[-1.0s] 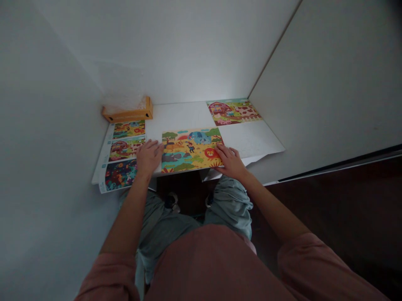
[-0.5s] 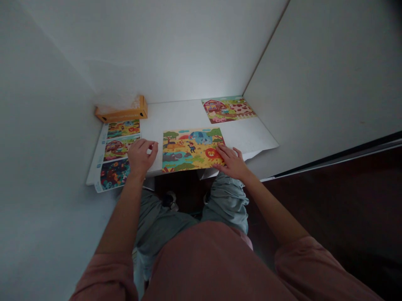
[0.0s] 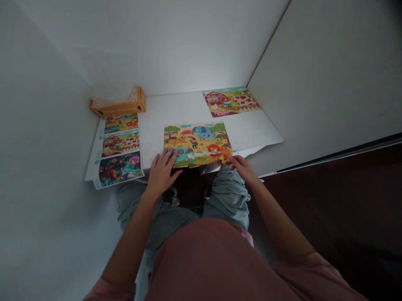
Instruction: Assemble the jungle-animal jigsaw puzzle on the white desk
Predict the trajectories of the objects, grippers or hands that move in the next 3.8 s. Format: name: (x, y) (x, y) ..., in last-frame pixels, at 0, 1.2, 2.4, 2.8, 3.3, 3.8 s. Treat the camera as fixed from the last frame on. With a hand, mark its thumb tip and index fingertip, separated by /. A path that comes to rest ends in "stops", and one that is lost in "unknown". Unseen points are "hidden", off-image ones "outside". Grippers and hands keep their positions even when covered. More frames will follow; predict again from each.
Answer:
jungle-animal jigsaw puzzle: (197, 143) (197, 140) (178, 125) stops
orange jigsaw corner piece: hidden (228, 145) (208, 132) (205, 134) stops
left hand: (181, 170)/(182, 153) (192, 166)/(190, 149) (175, 149)/(171, 134) stops

